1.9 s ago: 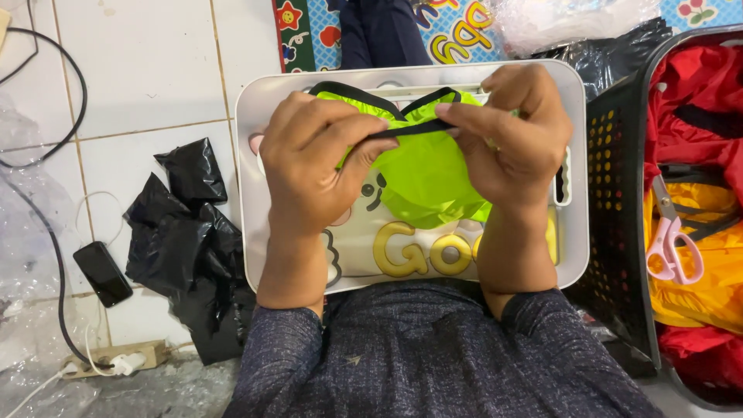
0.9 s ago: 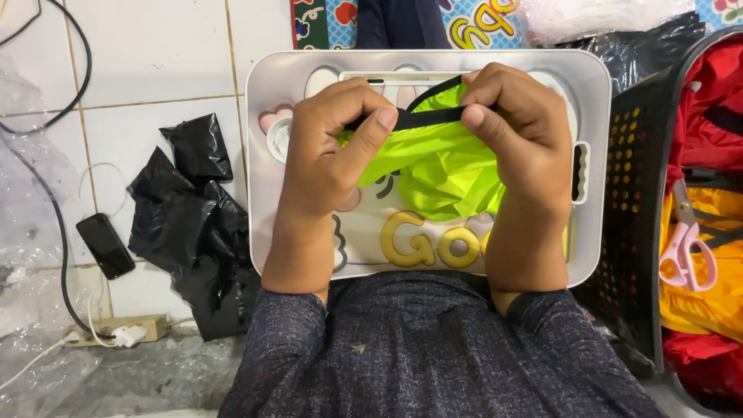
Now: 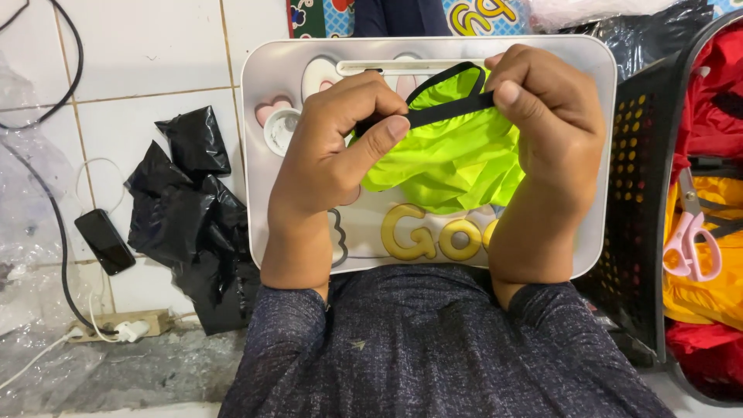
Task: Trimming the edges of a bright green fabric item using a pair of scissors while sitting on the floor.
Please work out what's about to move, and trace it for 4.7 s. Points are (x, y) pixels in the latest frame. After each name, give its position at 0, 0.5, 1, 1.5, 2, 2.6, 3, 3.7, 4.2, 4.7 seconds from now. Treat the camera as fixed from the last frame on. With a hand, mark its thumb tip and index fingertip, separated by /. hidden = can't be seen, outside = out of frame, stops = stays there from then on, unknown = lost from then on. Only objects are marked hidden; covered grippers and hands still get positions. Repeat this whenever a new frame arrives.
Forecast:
bright green fabric item with black trim: (447, 146) (443, 152) (442, 147) (448, 149) (436, 146) (433, 149) (428, 149) (425, 147) (431, 147) (432, 149)
left hand: (405, 128)/(400, 134) (422, 134)/(415, 135) (393, 124)/(391, 137) (423, 134)/(418, 125) (351, 103)/(384, 132) (371, 131)/(382, 129) (391, 141)/(395, 127) (378, 114)/(365, 141) (406, 129)/(402, 119) (397, 114)/(399, 117)
right hand: (500, 93)/(495, 104) (440, 132)/(451, 120) (515, 96)/(506, 96) (474, 111)/(471, 75) (488, 100)/(496, 98) (479, 107)/(487, 106) (438, 132)/(452, 106) (499, 99)/(514, 132) (499, 97)/(497, 100) (474, 88)/(490, 53)

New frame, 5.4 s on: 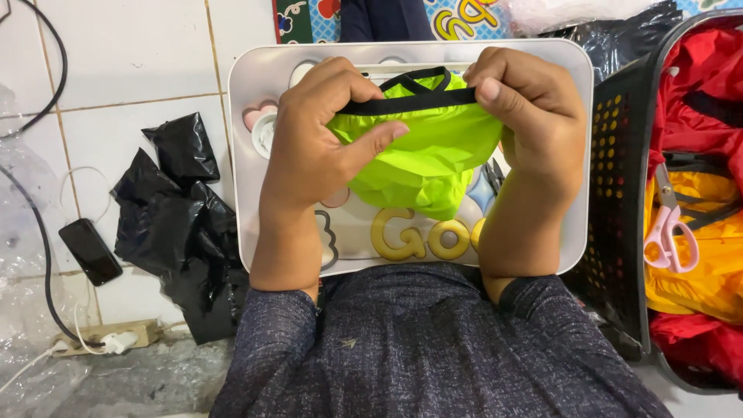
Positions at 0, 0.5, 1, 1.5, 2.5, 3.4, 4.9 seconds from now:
left hand: (405, 129)/(378, 114) (373, 121)/(380, 116) (391, 124)/(394, 118) (383, 123)/(395, 121) (391, 135)/(395, 115) (418, 116)/(408, 114) (405, 133)/(416, 114)
right hand: (484, 86)/(477, 101) (498, 83)/(491, 97) (462, 83)/(462, 61) (446, 116)/(452, 109) (484, 91)/(486, 91) (448, 113)/(478, 126) (438, 125)/(446, 110)

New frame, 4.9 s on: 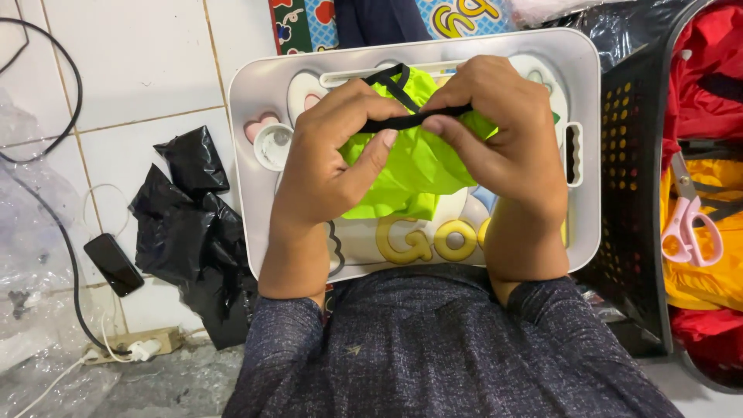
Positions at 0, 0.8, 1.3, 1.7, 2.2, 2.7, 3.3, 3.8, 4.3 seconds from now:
bright green fabric item with black trim: (412, 149) (411, 153) (410, 155) (406, 155) (404, 156) (404, 161) (412, 160) (405, 162) (410, 158)
left hand: (392, 141)/(402, 121) (372, 149)/(390, 126) (385, 143)/(379, 127) (377, 131)/(385, 124) (382, 139)/(393, 129) (396, 142)/(396, 132) (392, 147)/(395, 129) (390, 141)/(390, 125) (377, 137)/(380, 130)
right hand: (428, 129)/(433, 114) (472, 111)/(451, 109) (461, 100)/(460, 118) (454, 111)/(438, 93) (441, 128)/(431, 123) (442, 126)/(434, 100) (480, 107)/(477, 75) (414, 135)/(411, 113) (463, 106)/(461, 102)

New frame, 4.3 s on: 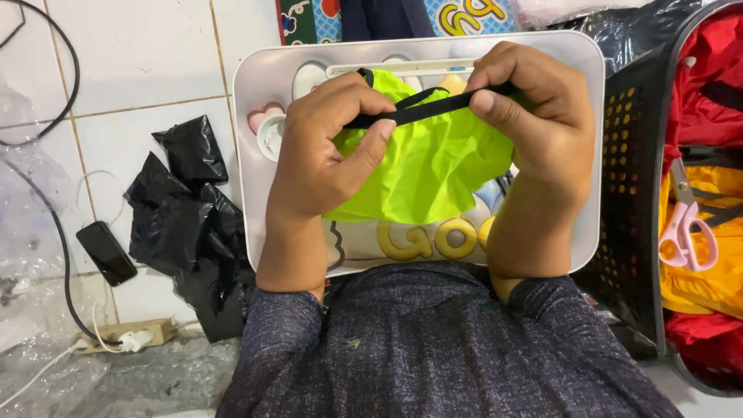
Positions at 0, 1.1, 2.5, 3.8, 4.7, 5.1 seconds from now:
bright green fabric item with black trim: (420, 153) (413, 143) (414, 158) (445, 152) (438, 141) (434, 143)
pink-handled scissors: (685, 214) (685, 214) (685, 214) (685, 214) (700, 197) (700, 210)
left hand: (388, 130)/(391, 123) (391, 112)/(386, 127) (390, 133)/(401, 122) (414, 126)/(418, 110) (409, 115)/(412, 90) (406, 118)/(406, 92)
right hand: (475, 102)/(473, 98) (455, 103)/(475, 124) (435, 123)/(437, 118) (428, 112)/(442, 104) (692, 182)/(722, 178) (689, 233)/(709, 229)

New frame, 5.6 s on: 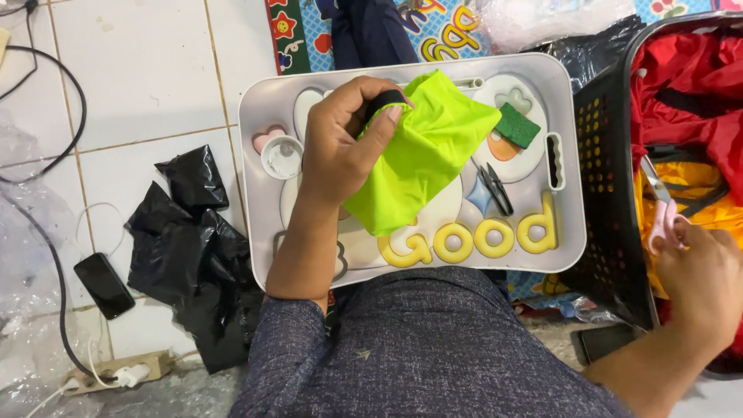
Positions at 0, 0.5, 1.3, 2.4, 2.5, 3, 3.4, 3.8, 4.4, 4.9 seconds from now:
bright green fabric item with black trim: (418, 151) (411, 157) (394, 183) (398, 183) (399, 183) (397, 187) (398, 184) stops
pink-handled scissors: (663, 207) (739, 223) (499, 163) (517, 162) (515, 161) (498, 164) (511, 161) (499, 161) stops
left hand: (397, 118)/(403, 99) (395, 111)/(402, 94) (402, 120)/(420, 115) (404, 131)/(412, 114) (402, 131)/(411, 112) (405, 137)/(414, 118) stops
right hand: (665, 241)/(680, 231) (689, 243)/(729, 232) (494, 209)/(524, 188) (495, 217)/(532, 189) (498, 212)/(534, 184) (501, 195)/(521, 187) (504, 205)/(534, 188) (505, 190)/(528, 187) (503, 194)/(527, 183) (519, 190)/(532, 181)

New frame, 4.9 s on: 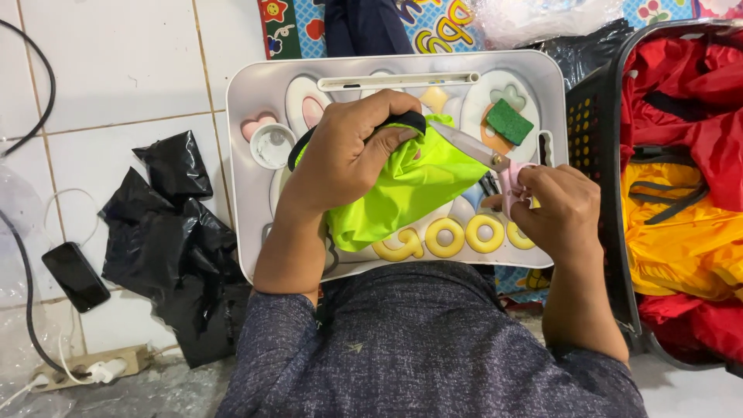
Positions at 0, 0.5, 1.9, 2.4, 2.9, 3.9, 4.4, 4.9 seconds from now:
bright green fabric item with black trim: (403, 182) (419, 170) (426, 172) (422, 169) (420, 156) (423, 135) (422, 135) (421, 141)
pink-handled scissors: (496, 161) (637, 137) (650, 187) stops
left hand: (404, 137)/(419, 113) (414, 134)/(419, 115) (413, 133)/(425, 122) (393, 126)/(390, 130) (385, 134)/(386, 100) (392, 127)/(405, 119) (414, 135)/(387, 129) (402, 134)/(396, 92)
right hand: (509, 190)/(522, 181) (579, 184)/(597, 153) (580, 170)/(604, 137) (487, 88)/(495, 76) (482, 87)/(486, 77) (454, 110)/(453, 88) (446, 102)/(455, 85) (435, 96)/(439, 87)

